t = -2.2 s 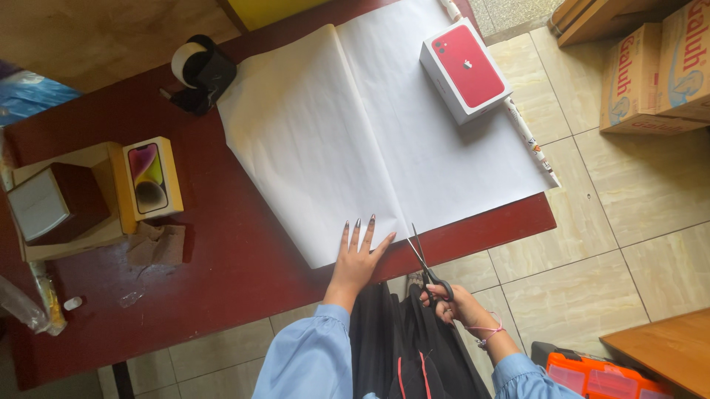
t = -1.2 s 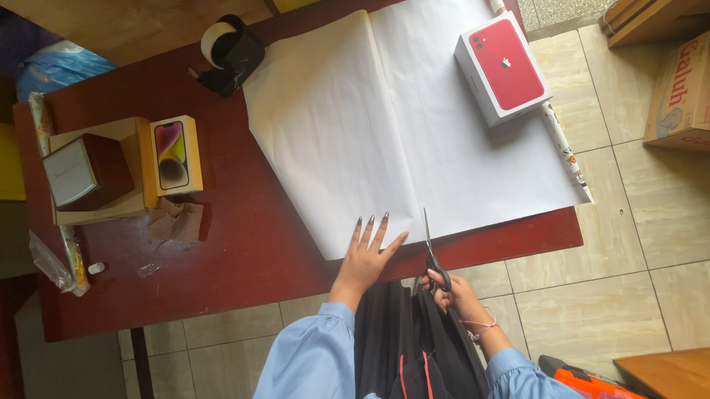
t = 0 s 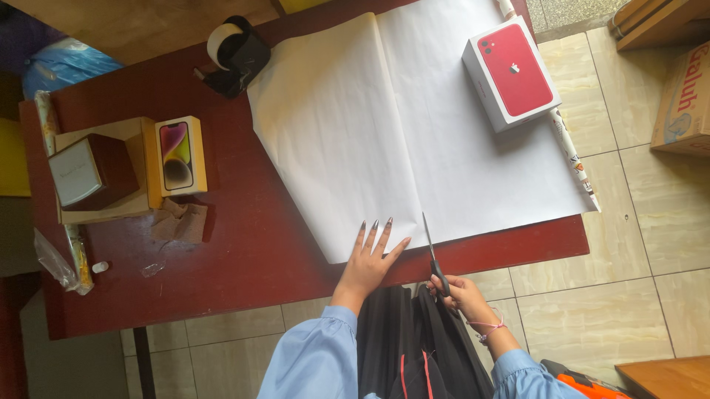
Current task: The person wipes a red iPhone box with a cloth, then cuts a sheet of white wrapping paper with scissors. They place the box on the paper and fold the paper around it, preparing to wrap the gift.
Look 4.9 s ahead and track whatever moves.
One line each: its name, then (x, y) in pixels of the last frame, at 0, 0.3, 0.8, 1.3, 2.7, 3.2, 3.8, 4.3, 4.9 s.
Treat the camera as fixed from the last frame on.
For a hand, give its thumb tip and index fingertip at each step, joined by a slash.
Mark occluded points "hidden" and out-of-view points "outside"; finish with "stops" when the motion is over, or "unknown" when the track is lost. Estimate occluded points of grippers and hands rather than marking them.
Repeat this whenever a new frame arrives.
black-handled scissors: (434, 263) (435, 261) (435, 261) (433, 257) (431, 247) (433, 246) (430, 240) stops
right hand: (436, 277)/(430, 287) (437, 276)/(431, 286) (437, 277)/(432, 287) (434, 270)/(430, 282) (433, 263)/(429, 272) (437, 258)/(431, 273) (432, 254)/(428, 268) stops

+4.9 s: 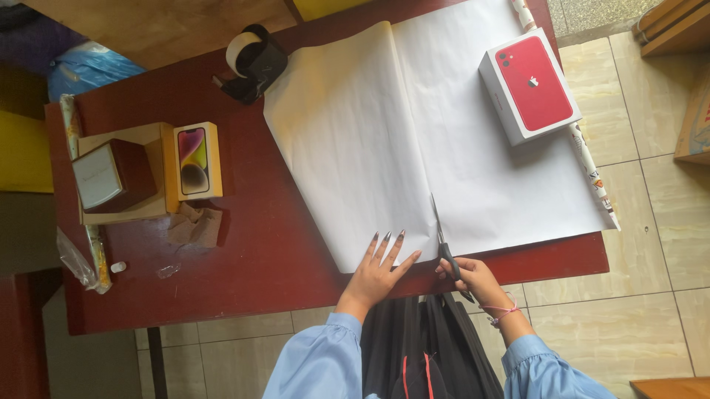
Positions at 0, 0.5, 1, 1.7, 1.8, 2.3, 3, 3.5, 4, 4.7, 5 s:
black-handled scissors: (443, 244) (443, 243) (445, 240) (443, 233) (444, 234) (439, 239) (433, 234) (431, 234) (431, 227) stops
left hand: (395, 263)/(420, 248) (396, 263)/(420, 249) (397, 264)/(421, 250) (399, 264)/(420, 250) (398, 269)/(420, 252) (413, 223)/(408, 190) (417, 233)/(407, 194) (417, 231)/(407, 193) (417, 231)/(407, 193) (416, 214)/(404, 173) (416, 217)/(404, 174)
right hand: (444, 261)/(438, 271) (444, 262)/(438, 271) (443, 257)/(440, 267) (445, 253)/(441, 262) (445, 253)/(442, 263) (439, 254)/(439, 268) (433, 251)/(431, 265) (428, 251)/(428, 266) (429, 243)/(431, 258) stops

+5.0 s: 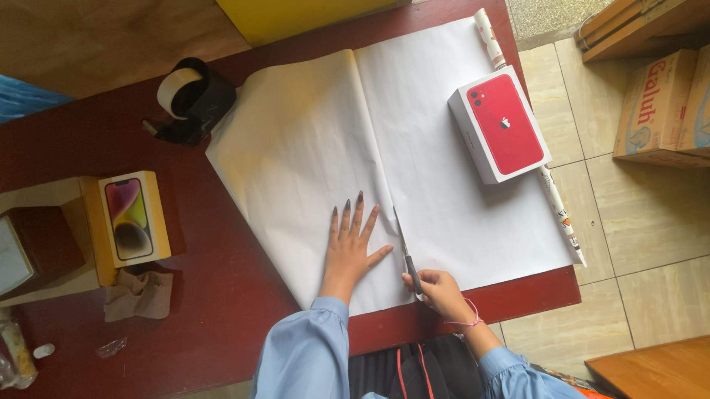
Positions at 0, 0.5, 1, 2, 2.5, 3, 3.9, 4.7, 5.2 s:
black-handled scissors: (407, 257) (407, 250) (406, 243) (405, 238) (402, 231) (396, 230) (393, 222) (393, 218) (392, 213)
right hand: (407, 276)/(409, 288) (407, 269)/(407, 280) (405, 260)/(406, 274) (404, 255)/(404, 267) (402, 249)/(403, 262) (395, 248)/(397, 259) (391, 239)/(393, 253) (390, 234)/(391, 247) (389, 230)/(390, 243)

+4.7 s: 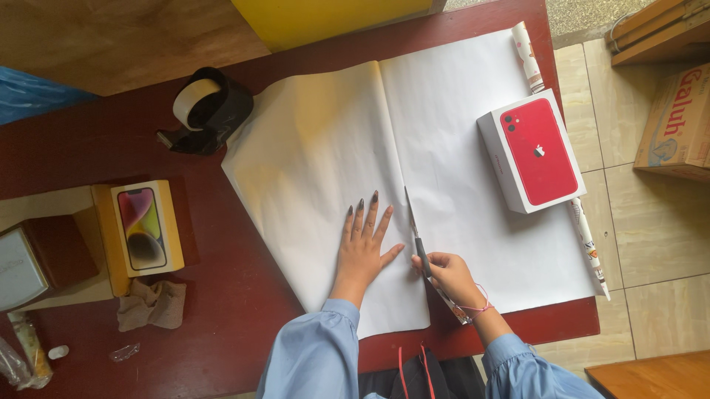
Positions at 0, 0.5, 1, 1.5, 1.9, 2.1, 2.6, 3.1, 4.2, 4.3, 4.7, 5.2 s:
black-handled scissors: (418, 239) (418, 234) (418, 230) (417, 227) (415, 220) (415, 220) (415, 214) (412, 208) (409, 211) (408, 209) (408, 203) (407, 199)
right hand: (416, 258)/(415, 269) (415, 254)/(415, 266) (415, 250)/(415, 262) (414, 245)/(416, 258) (412, 239)/(415, 254) (413, 238)/(416, 252) (414, 233)/(419, 248) (411, 228)/(415, 242) (407, 231)/(410, 242) (406, 228)/(409, 240) (403, 221)/(406, 234) (404, 219)/(406, 233)

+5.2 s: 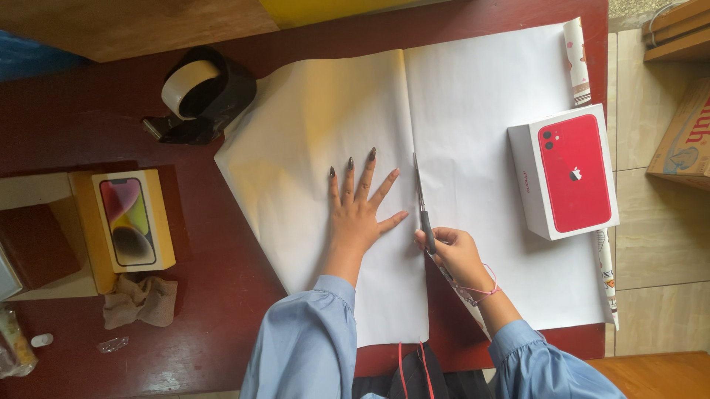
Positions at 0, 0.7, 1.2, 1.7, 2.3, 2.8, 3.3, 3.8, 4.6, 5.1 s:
black-handled scissors: (424, 212) (422, 206) (420, 199) (421, 192) (420, 183) (418, 174) (415, 168) (416, 167) (415, 164) (414, 160)
right hand: (419, 234)/(419, 247) (416, 229)/(417, 243) (414, 222)/(417, 237) (414, 214)/(417, 230) (413, 204)/(418, 221) (411, 196)/(416, 213) (411, 191)/(417, 209) (410, 188)/(414, 206) (412, 186)/(411, 199) (408, 181)/(411, 198)

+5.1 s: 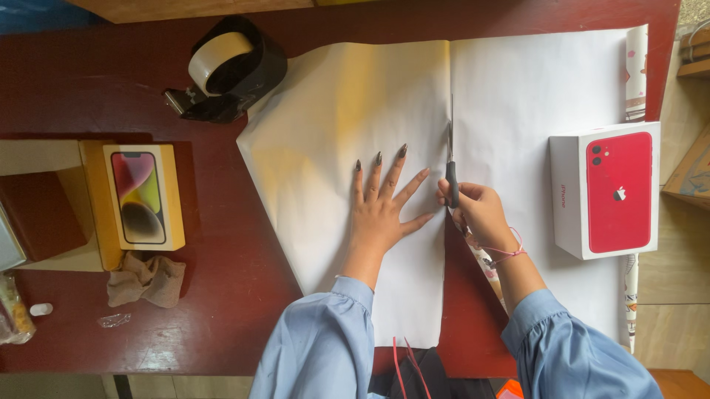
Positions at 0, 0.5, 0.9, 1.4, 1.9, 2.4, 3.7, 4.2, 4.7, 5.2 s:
black-handled scissors: (450, 162) (451, 160) (451, 158) (453, 141) (452, 132) (452, 123) (459, 92) (474, 158) (454, 214) (368, 238)
left hand: (430, 213)/(427, 170) (432, 212)/(428, 169) (430, 212)/(428, 169) (431, 209)/(428, 167) (430, 212)/(426, 167) (430, 213)/(424, 168) (431, 212)/(424, 167) (415, 220)/(424, 181) (447, 239)/(441, 213) (389, 240)/(397, 244)
right hand: (443, 184)/(441, 201) (444, 181)/(442, 201) (444, 180)/(443, 198) (446, 161)/(444, 181) (446, 154)/(446, 171) (445, 146)/(446, 159) (454, 104)/(452, 136) (474, 173)/(460, 194) (452, 249)/(457, 250) (429, 287)/(432, 274)

